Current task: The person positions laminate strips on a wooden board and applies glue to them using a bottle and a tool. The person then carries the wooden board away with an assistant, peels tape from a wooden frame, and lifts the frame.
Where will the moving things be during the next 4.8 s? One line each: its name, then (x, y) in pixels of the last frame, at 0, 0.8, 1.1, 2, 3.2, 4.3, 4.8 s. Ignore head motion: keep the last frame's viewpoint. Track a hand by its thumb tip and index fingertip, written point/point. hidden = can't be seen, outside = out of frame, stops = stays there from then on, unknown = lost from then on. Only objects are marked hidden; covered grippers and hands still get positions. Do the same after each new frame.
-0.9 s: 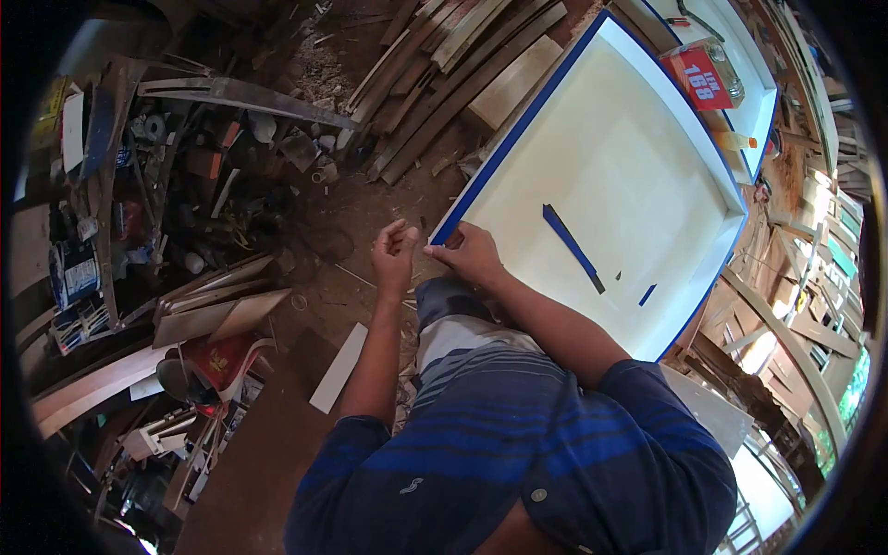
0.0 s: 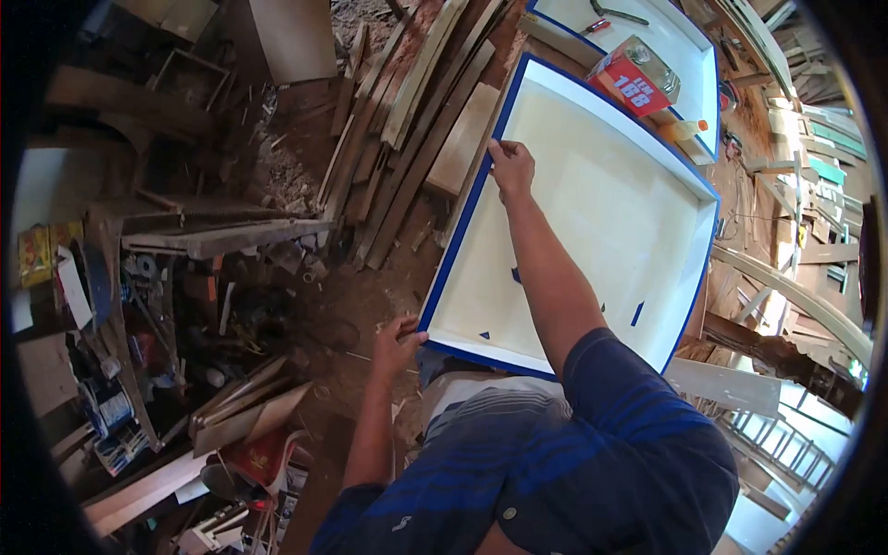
left hand: (425, 337)/(416, 319) (424, 336)/(415, 320) (425, 327)/(414, 311) (410, 311)/(399, 300) (486, 202)/(457, 181) (499, 188)/(475, 174) (496, 184)/(473, 179)
right hand: (489, 141)/(497, 145) (523, 55)/(535, 77) (529, 46)/(539, 73) (661, 324)/(662, 320) (693, 289)/(699, 292) (689, 291)/(697, 291) (686, 284)/(691, 289)

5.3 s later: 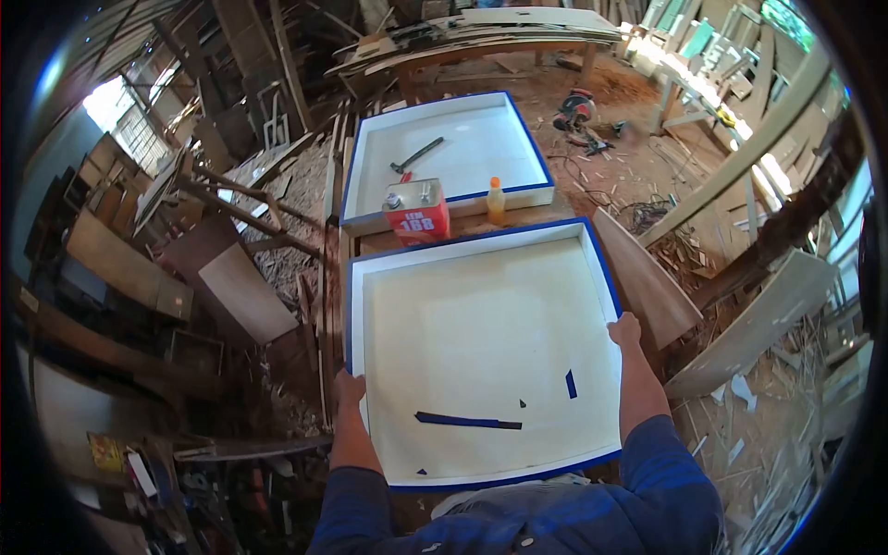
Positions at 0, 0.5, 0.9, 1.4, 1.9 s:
white wooden tray frame with blue edging: (479, 350) (496, 349) (587, 329) (737, 364) (781, 484)
left hand: (366, 377)/(346, 374) (353, 389)/(341, 379) (341, 361)/(331, 354) (396, 261)/(385, 251) (652, 356)/(632, 332)
right hand: (608, 326)/(621, 322) (645, 357)/(658, 357) (723, 408)/(729, 410) (768, 513)/(769, 513) unknown

